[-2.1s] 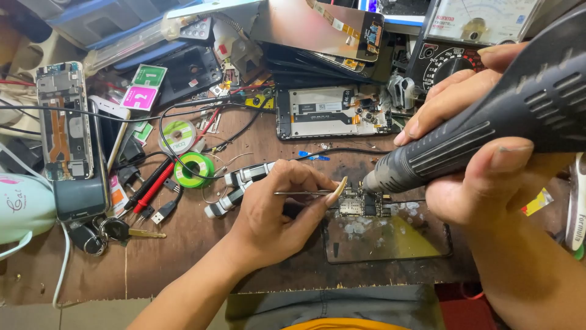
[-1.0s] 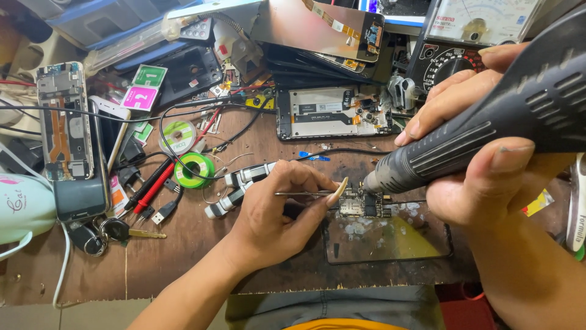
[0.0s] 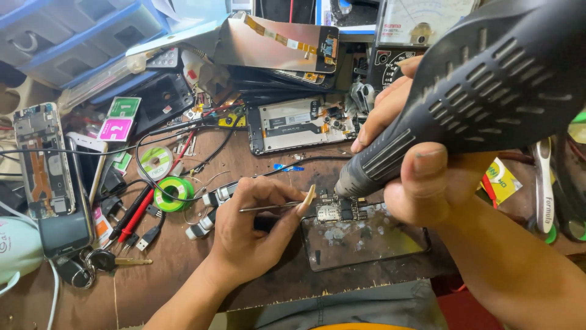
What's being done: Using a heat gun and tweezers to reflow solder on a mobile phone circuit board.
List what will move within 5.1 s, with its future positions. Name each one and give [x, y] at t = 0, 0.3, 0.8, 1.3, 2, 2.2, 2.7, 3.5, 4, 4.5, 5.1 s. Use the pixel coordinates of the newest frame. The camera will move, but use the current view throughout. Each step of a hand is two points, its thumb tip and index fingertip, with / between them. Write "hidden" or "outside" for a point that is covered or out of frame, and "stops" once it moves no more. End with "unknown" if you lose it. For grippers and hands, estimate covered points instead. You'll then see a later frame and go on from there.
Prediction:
right hand: [423, 148]/[388, 120] [418, 150]/[383, 125] [420, 150]/[387, 121] [421, 149]/[389, 126] [419, 151]/[390, 124] [418, 151]/[383, 139] [416, 151]/[378, 142] [418, 150]/[387, 127] [418, 152]/[386, 127] [417, 150]/[395, 117] [420, 149]/[384, 131]

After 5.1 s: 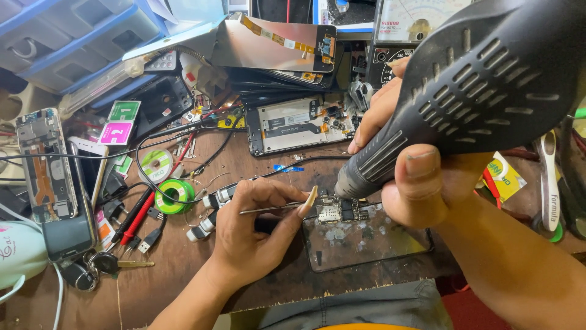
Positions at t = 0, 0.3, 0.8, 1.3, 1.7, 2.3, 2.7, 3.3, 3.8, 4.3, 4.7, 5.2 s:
black heat gun: [447, 105] [448, 105] [450, 104] [448, 104] [448, 103] [447, 105] [447, 106] [451, 105] [430, 116] [424, 115] stops
thin metal tweezers: [273, 208] [272, 209] [272, 206] [277, 208] [277, 207] [276, 207] [276, 208] [271, 208] [260, 200] [275, 200] stops
left hand: [302, 208]/[276, 205] [304, 209]/[276, 205] [303, 208]/[277, 200] [304, 208]/[279, 202] [304, 207]/[281, 203] [306, 207]/[282, 203] [305, 208]/[281, 204] [304, 208]/[278, 196] [281, 199]/[266, 198] [294, 202]/[281, 192] [302, 206]/[287, 194] [303, 206]/[288, 193]
right hand: [414, 151]/[379, 132] [415, 151]/[390, 113] [416, 149]/[390, 120] [417, 149]/[389, 118] [416, 148]/[385, 126] [413, 150]/[384, 125] [413, 150]/[382, 127] [413, 147]/[390, 118] [430, 150]/[398, 120] [428, 141]/[401, 105] [423, 143]/[413, 84] [428, 140]/[407, 93]

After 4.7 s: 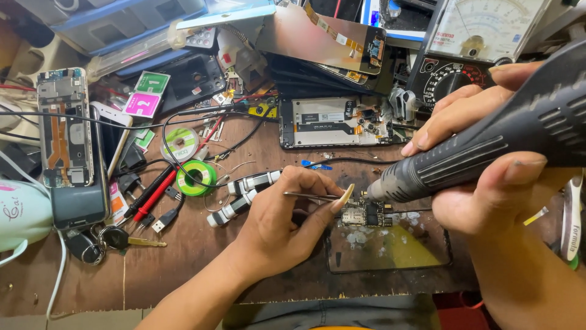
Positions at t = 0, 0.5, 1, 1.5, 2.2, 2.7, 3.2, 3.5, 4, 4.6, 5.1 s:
thin metal tweezers: [314, 196] [315, 196] [315, 196] [315, 197] [315, 197] [316, 197] [315, 197] [315, 197] [315, 196] [311, 196] [299, 193]
left hand: [338, 205]/[325, 190] [339, 204]/[326, 190] [337, 204]/[327, 188] [337, 204]/[325, 187] [337, 204]/[327, 185] [337, 204]/[332, 184] [338, 204]/[330, 188] [337, 204]/[331, 186] [339, 204]/[330, 190] [337, 203]/[324, 190] [329, 195]/[311, 188]
right hand: [522, 156]/[489, 97] [520, 154]/[480, 106] [519, 159]/[482, 113] [520, 167]/[504, 109] [525, 157]/[495, 105] [522, 157]/[480, 115] [523, 158]/[487, 105] [525, 157]/[491, 105] [523, 158]/[487, 107] [531, 160]/[477, 117] [522, 170]/[464, 128]

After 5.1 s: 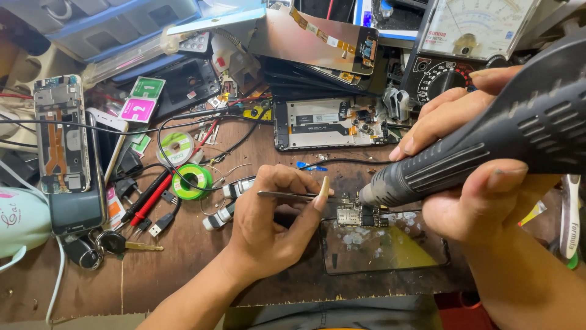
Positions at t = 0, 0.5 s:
right hand: [505, 169]/[452, 127] [500, 161]/[432, 157]

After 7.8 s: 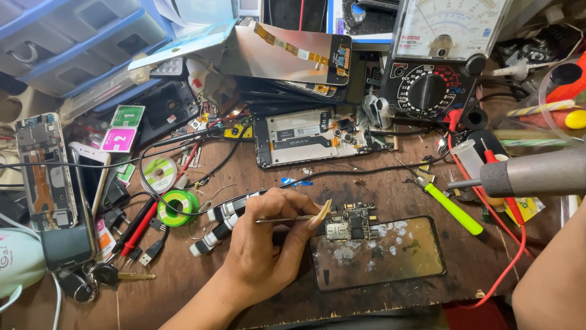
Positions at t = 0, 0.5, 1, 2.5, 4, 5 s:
black heat gun: hidden hidden hidden [488, 166] [466, 162] [467, 160]

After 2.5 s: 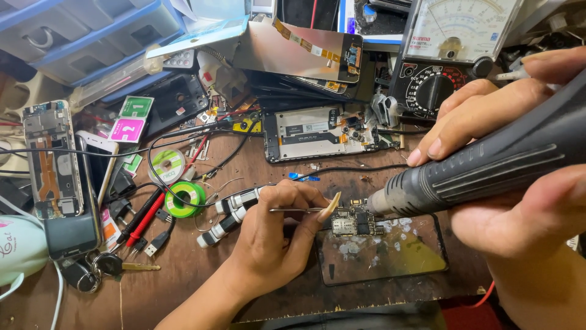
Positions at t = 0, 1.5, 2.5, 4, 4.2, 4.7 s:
black heat gun: [508, 156] [486, 153] [487, 151] stops
right hand: outside/[516, 80] [489, 191]/[447, 110] [489, 192]/[448, 110] [473, 191]/[395, 174] stops

